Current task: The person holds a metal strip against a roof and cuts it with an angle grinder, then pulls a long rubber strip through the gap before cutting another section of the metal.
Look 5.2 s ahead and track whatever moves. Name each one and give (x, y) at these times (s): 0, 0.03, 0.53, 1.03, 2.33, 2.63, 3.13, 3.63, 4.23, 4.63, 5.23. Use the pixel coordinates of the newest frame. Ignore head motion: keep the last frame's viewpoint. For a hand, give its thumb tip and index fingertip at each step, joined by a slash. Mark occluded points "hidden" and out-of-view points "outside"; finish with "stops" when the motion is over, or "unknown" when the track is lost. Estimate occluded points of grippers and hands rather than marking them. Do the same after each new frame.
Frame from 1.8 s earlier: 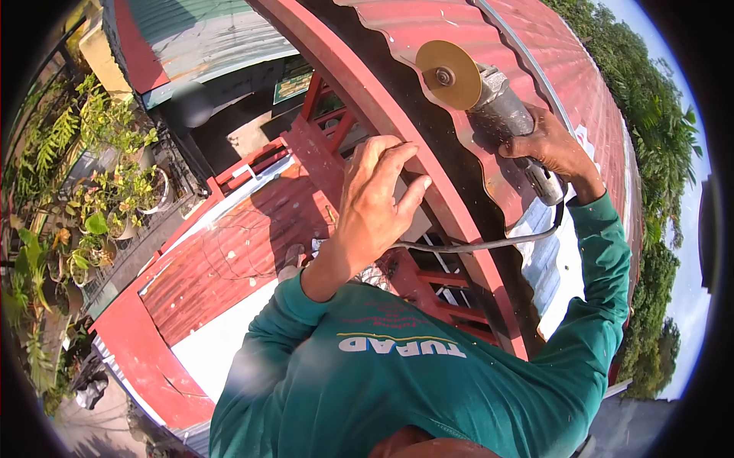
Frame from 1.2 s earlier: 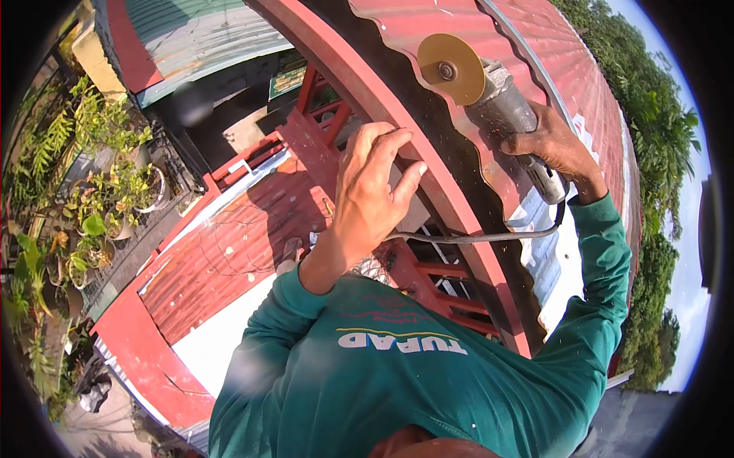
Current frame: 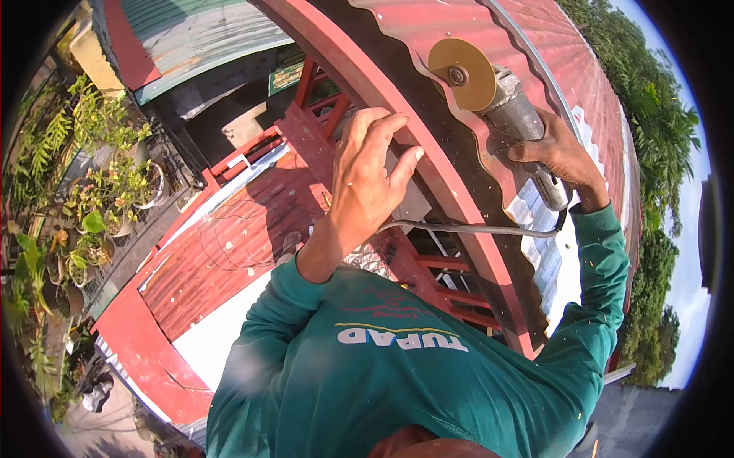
angle grinder: (513, 112) (513, 112) (557, 128) (569, 301) (519, 334) (621, 287) (613, 314) (596, 241) (561, 175) (547, 159) (532, 145)
grey power cord: (482, 229) (481, 230) (496, 233) (514, 328) (481, 367) (506, 336) (528, 364) (527, 339) (510, 290) (507, 275) (500, 264)
left hand: (414, 151)/(406, 118) (414, 151)/(406, 119) (433, 181)/(425, 148) (598, 318)/(587, 292) (565, 314)/(559, 300) (563, 320)/(563, 294) (582, 331)/(582, 316) (579, 306)/(575, 260) (571, 252)/(546, 223) (562, 236)/(529, 210) (555, 226)/(520, 204)
right hand: (516, 153)/(506, 125) (516, 153)/(506, 125) (540, 154)/(546, 124) (606, 274)/(589, 237) (558, 356)/(542, 318) (569, 326)/(558, 285) (578, 344)/(572, 316) (569, 280)/(577, 239) (538, 212)/(540, 167) (531, 194)/(528, 154) (517, 179)/(516, 142)

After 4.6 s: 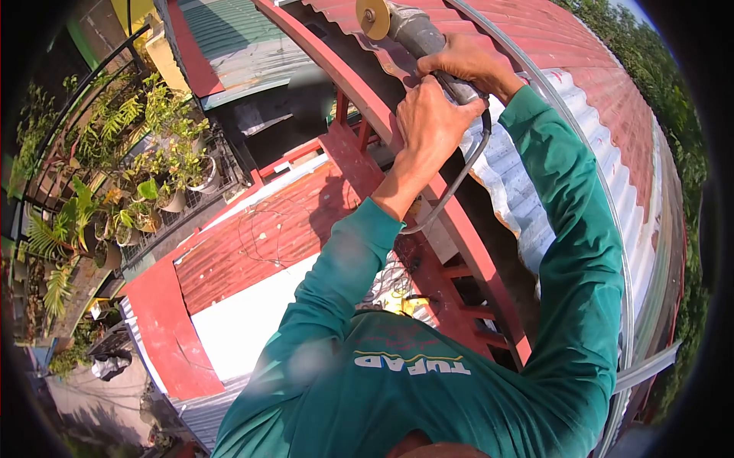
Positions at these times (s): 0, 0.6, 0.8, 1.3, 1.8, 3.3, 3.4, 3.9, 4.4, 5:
grey power cord: (456, 183) (454, 180) (456, 180) (460, 177) (463, 176) (469, 166) (468, 169) (473, 168) (474, 170) (485, 164)
left hand: (482, 106)/(438, 93) (476, 103)/(436, 96) (474, 104)/(437, 95) (473, 105)/(436, 95) (475, 104)/(443, 95) (478, 102)/(450, 99) (477, 102)/(450, 100) (480, 107)/(453, 103) (478, 108)/(451, 105) (486, 118)/(456, 109)

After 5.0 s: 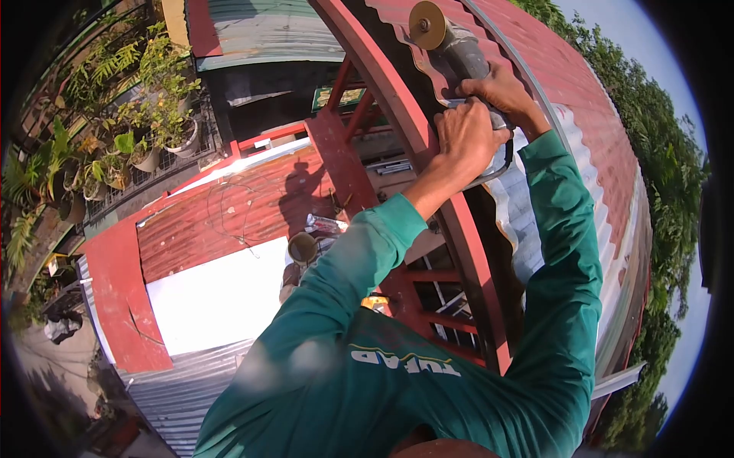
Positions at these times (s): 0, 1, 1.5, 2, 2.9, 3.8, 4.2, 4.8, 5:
angle grinder: (463, 55) (465, 57) (464, 57) (463, 57) (467, 65) (471, 71) (475, 76) (516, 82) (528, 81)
grey power cord: (491, 176) (492, 177) (493, 176) (493, 175) (501, 177) (513, 172) (516, 178) (508, 197) (504, 195)
left hand: (503, 136)/(477, 120) (503, 141)/(479, 124) (504, 139)/(476, 122) (504, 140)/(477, 125) (507, 147)/(481, 134) (514, 152)/(489, 142) (517, 158)/(493, 149) (502, 176)/(492, 154) (481, 190)/(472, 165)
right hand: (461, 87)/(467, 77) (461, 92)/(470, 79) (461, 92)/(469, 78) (462, 95)/(469, 80) (466, 102)/(476, 87) (471, 106)/(480, 91) (476, 113)/(481, 95) (501, 109)/(506, 97) (513, 100)/(516, 97)

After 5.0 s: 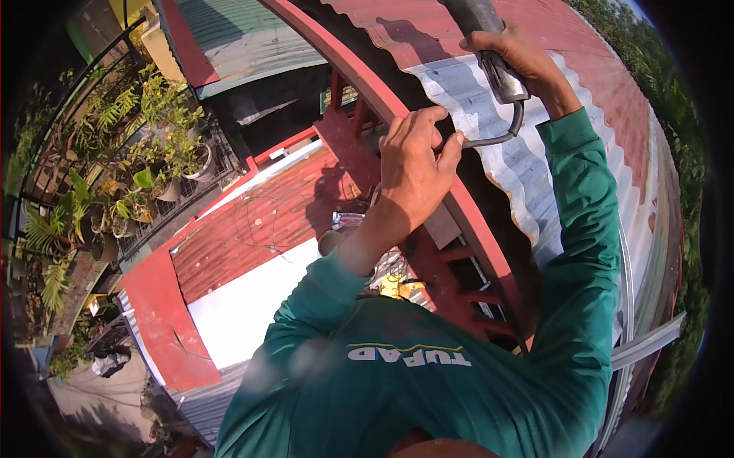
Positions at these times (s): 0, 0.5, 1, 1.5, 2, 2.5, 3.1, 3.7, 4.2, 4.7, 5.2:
angle grinder: (478, 23) (480, 40) (446, 42) (438, 39) stops
grey power cord: (482, 142) (445, 159) (426, 173) (422, 164) (423, 164) stops
left hand: (455, 142)/(441, 120) (360, 192)/(357, 202) (354, 143)/(350, 141) (358, 139)/(353, 141) (358, 139)/(355, 142) (360, 146)/(354, 145) (361, 146)/(356, 146) (365, 146)/(357, 146) (367, 147)/(362, 149) stops
right hand: (466, 45)/(475, 44) (469, 61)/(481, 55) (452, 78)/(458, 56) (447, 76)/(450, 59) (445, 75)/(445, 57) (445, 77)/(445, 56) (448, 79)/(451, 55) stops

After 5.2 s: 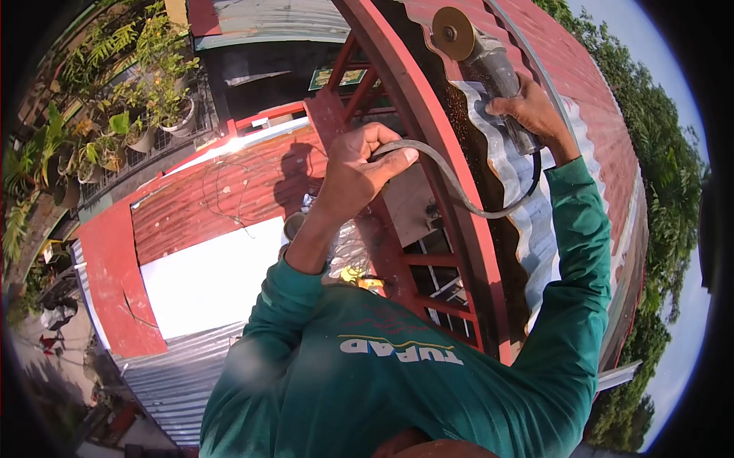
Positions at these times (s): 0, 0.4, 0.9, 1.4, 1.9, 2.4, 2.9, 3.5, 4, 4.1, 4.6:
angle grinder: (492, 66) (492, 66) (491, 66) (491, 67) (492, 69) (496, 74) (503, 84) (507, 91) stops
grey power cord: (460, 192) (461, 194) (458, 193) (458, 197) (460, 197) (462, 198) (465, 198) (469, 200) (472, 208) stops
left hand: (411, 152)/(402, 153) (414, 156)/(408, 151) (413, 157)/(405, 157) (417, 159)/(408, 160) (417, 161)/(409, 161) (415, 161)/(407, 160) (416, 160)/(408, 159) (416, 162)/(409, 160) (421, 169)/(415, 168) stops
right hand: (491, 108)/(497, 84) (490, 107)/(497, 84) (491, 106)/(495, 85) (492, 109)/(496, 83) (492, 112)/(497, 87) (497, 116)/(502, 90) (500, 126)/(503, 101) (507, 137)/(509, 104) (507, 138)/(511, 111) stops

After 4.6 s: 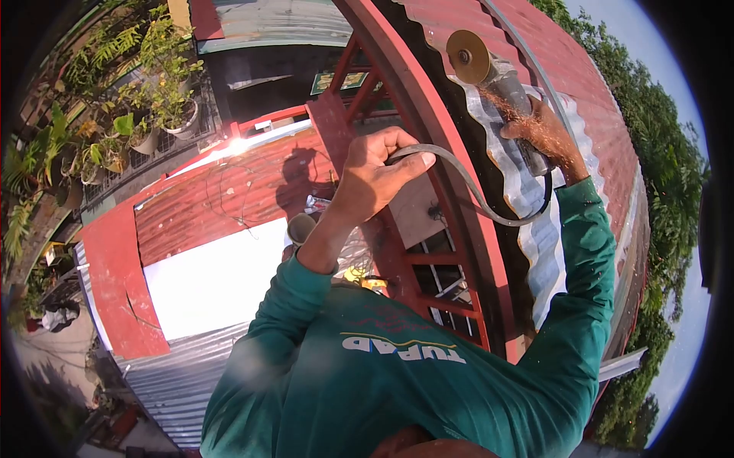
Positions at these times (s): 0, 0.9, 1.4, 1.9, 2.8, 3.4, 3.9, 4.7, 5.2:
angle grinder: (506, 90) (544, 93) (564, 92) (568, 104) (571, 109) (573, 117) (540, 63) outside outside
grey power cord: (477, 195) (464, 202) (455, 194) (483, 197) (495, 195) (496, 204) (495, 190) (435, 93) (439, 87)
narrow red metal strip: hidden hidden (426, 28) (426, 28) (434, 34) outside outside (384, 3) (387, 10)
left hand: (429, 156)/(422, 158) (407, 153)/(400, 157) (389, 154)/(387, 149) (419, 57)/(418, 48) (442, 41)/(446, 38) outside outside (368, 36)/(377, 24) (377, 45)/(383, 32)
right hand: (508, 134)/(510, 107) (531, 123)/(536, 107) (550, 111)/(549, 112) (555, 110)/(552, 111) (556, 116)/(556, 121) (561, 130)/(558, 137) (527, 75)/(531, 79) outside outside

